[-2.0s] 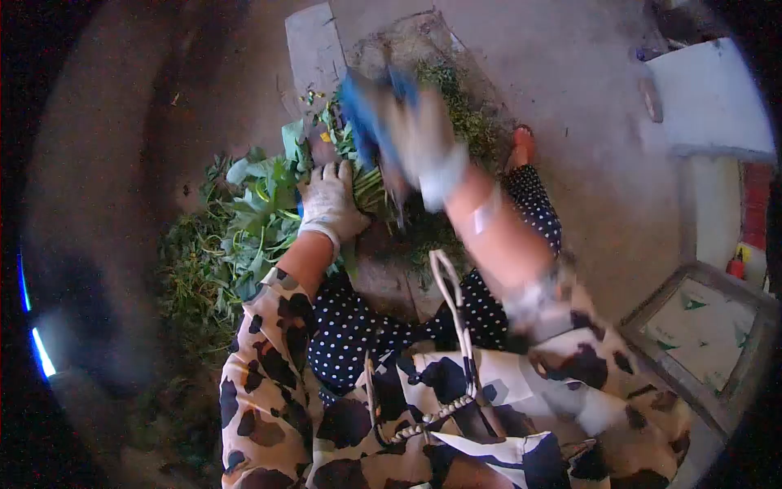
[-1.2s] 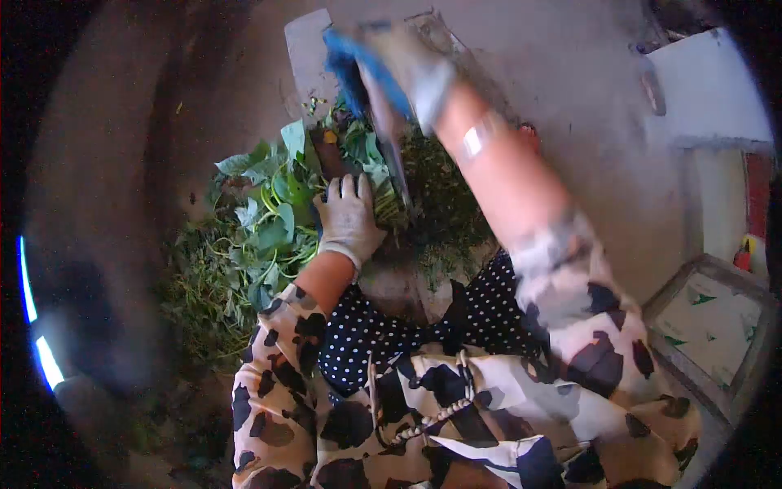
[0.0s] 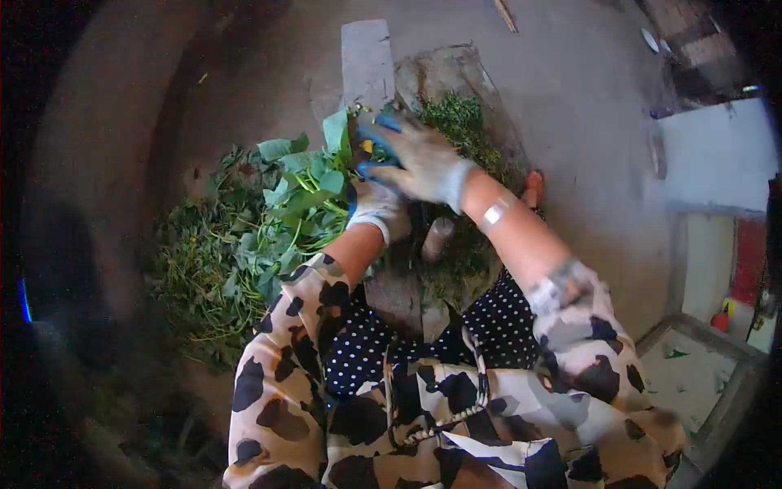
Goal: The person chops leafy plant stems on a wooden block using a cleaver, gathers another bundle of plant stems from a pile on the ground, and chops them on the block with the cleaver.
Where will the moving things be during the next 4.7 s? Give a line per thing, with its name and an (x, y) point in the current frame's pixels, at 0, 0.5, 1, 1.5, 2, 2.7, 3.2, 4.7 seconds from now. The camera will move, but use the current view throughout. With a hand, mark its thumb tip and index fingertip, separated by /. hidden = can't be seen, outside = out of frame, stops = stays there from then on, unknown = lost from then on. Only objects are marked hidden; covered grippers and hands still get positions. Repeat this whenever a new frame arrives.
bundle of leafy green stems: (324, 189) (364, 218) (368, 220) (364, 224) (362, 213) (356, 214) (357, 216) (365, 207)
left hand: (405, 219)/(400, 173) (452, 232)/(449, 203) (454, 228)/(452, 196) (454, 232)/(453, 205) (448, 225)/(447, 195) (447, 226)/(447, 198) (443, 224)/(444, 195) (403, 223)/(393, 148)
right hand: (374, 163)/(373, 129) (408, 192)/(420, 165) (415, 97)/(414, 90) (425, 197)/(433, 184) (418, 168)/(431, 157) (438, 177)/(433, 171) (431, 155)/(432, 142) (447, 204)/(435, 159)

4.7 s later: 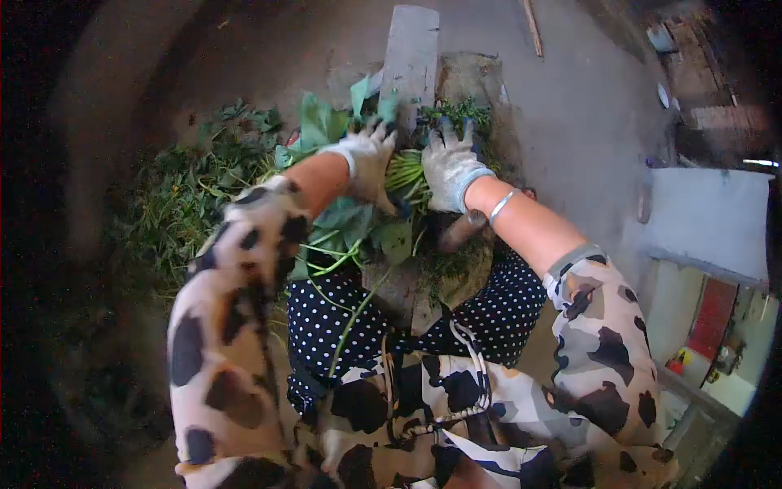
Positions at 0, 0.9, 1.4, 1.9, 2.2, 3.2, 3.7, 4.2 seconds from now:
cleaver with wooden handle: (445, 220) (445, 220) (491, 127) (480, 159) (483, 174) (470, 177) (467, 163) (472, 139)
bundle of leafy green stems: (354, 183) (332, 182) (343, 179) (340, 177) (332, 175) (332, 167) (328, 163) (335, 168)
left hand: (391, 206)/(396, 128) (384, 218)/(385, 160) (382, 211)/(396, 172) (382, 210)/(392, 176) (382, 210)/(395, 169) (396, 200)/(402, 172) (397, 196)/(406, 161) (406, 199)/(410, 163)
right hand: (439, 195)/(435, 148) (438, 171)/(437, 130) (479, 29)/(479, 32) (482, 78)/(484, 83) (490, 73)/(481, 81) (502, 98)/(489, 106) (483, 88)/(483, 92) (490, 34)/(477, 49)

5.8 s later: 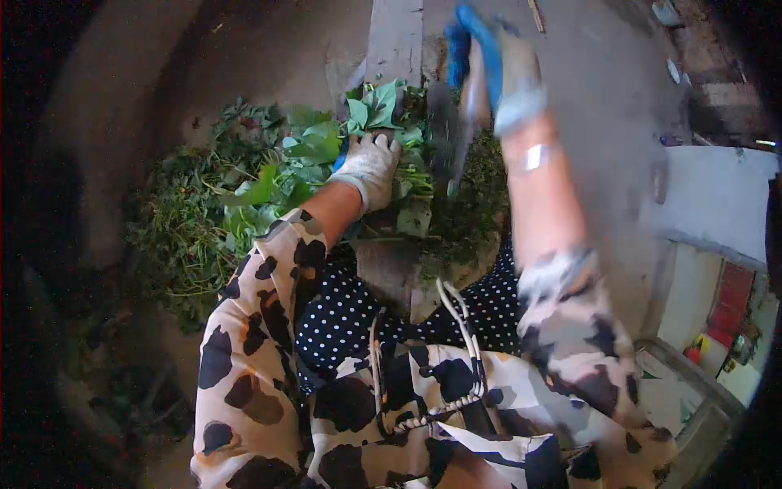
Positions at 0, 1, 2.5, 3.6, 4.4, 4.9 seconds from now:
cleaver with wooden handle: (450, 132) (464, 145) (439, 166) (429, 171) (463, 104) (466, 112)
left hand: (379, 186)/(389, 148) (386, 188)/(397, 149) (406, 187)/(401, 148) (380, 188)/(388, 140) (396, 183)/(402, 146) (401, 186)/(406, 153)
right hand: (463, 39)/(457, 50) (486, 50)/(477, 61) (467, 126)/(462, 127) (442, 153)/(442, 158) (458, 10)/(451, 22) (462, 32)/(461, 36)

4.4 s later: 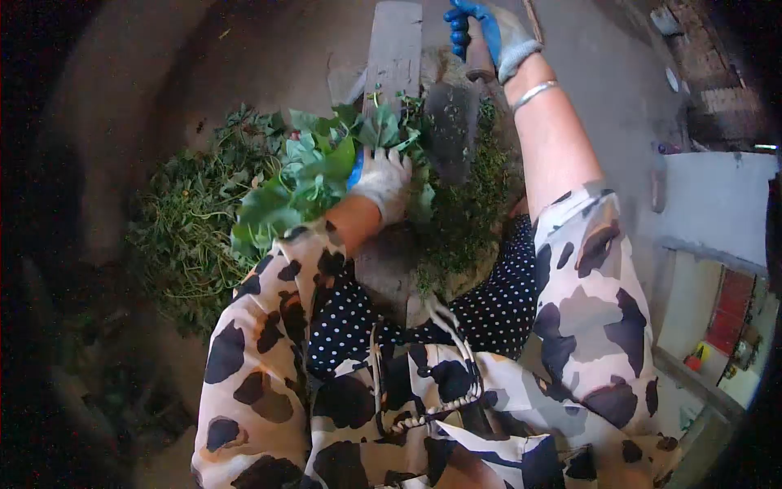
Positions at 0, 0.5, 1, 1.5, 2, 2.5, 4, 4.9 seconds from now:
cleaver with wooden handle: (455, 116) (458, 123) (454, 141) (420, 192) (425, 214) (425, 214) (449, 160) (429, 203)
bundle of leafy green stems: (330, 171) (327, 175) (327, 178) (323, 174) (320, 163) (311, 190) (317, 182) (314, 179)
left hand: (393, 193)/(399, 158) (398, 196)/(402, 164) (402, 203)/(404, 163) (399, 195)/(401, 151) (400, 198)/(396, 138) (376, 206)/(376, 161) (386, 185)/(394, 160) (391, 181)/(396, 157)
right hand: (449, 23)/(443, 36) (453, 45)/(453, 48) (449, 54)/(461, 64) (450, 196)/(438, 186) (415, 188)/(404, 144) (410, 194)/(402, 149) (478, 77)/(471, 87) (447, 128)/(448, 121)

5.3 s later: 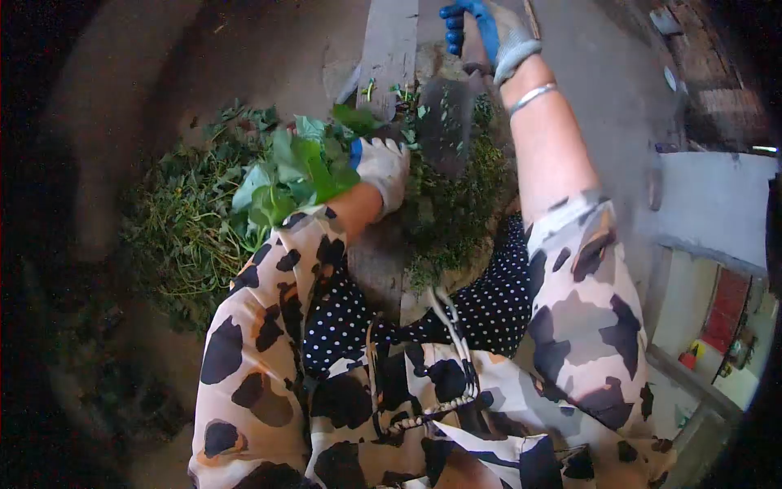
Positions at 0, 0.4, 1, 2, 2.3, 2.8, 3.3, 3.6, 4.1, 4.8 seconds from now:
cleaver with wooden handle: (448, 112) (451, 132) (407, 190) (407, 190) (407, 190) (456, 102) (463, 124) (437, 162) (437, 157) (425, 177)
bundle of leafy green stems: (312, 169) (318, 177) (312, 166) (306, 158) (310, 162) (314, 177) (320, 183) (313, 177) (312, 174) (317, 180)
left hand: (391, 174)/(395, 148) (395, 183)/(398, 151) (396, 183)/(397, 142) (363, 181)/(377, 134) (373, 168)/(378, 139) (371, 188)/(378, 157) (375, 190)/(381, 161) (376, 187)/(382, 162) (382, 189)/(385, 164) (392, 182)/(394, 166)
right hand: (444, 17)/(444, 31) (454, 40)/(448, 49) (453, 168)/(441, 162) (398, 186)/(400, 137) (408, 158)/(404, 101) (449, 1)/(437, 3) (469, 17)/(456, 21) (459, 93)/(456, 94) (454, 72)/(450, 77) (452, 133)/(447, 134)

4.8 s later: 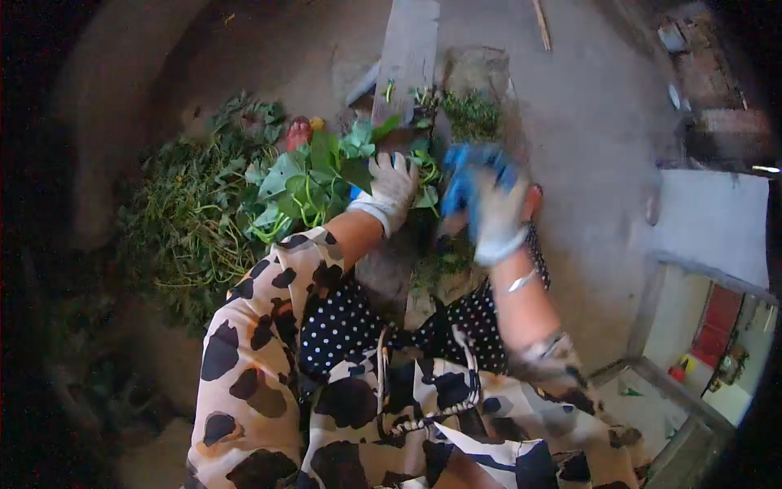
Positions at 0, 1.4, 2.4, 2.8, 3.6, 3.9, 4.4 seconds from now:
cleaver with wooden handle: (442, 189) (470, 154) (434, 214) (443, 193) (485, 129) (449, 173) (445, 166)
bundle of leafy green stems: (325, 181) (332, 168) (317, 166) (324, 164) (334, 181) stops
left hand: (401, 187)/(405, 170) (411, 190)/(412, 156) (380, 195)/(393, 136) (390, 181)/(396, 146) (399, 198)/(409, 162) (400, 196)/(409, 157) (406, 202)/(409, 166)
right hand: (471, 146)/(465, 146) (502, 40)/(486, 50) (424, 188)/(426, 142) (453, 144)/(454, 128) (493, 31)/(480, 35) (467, 167)/(465, 161) (449, 199)/(448, 191)

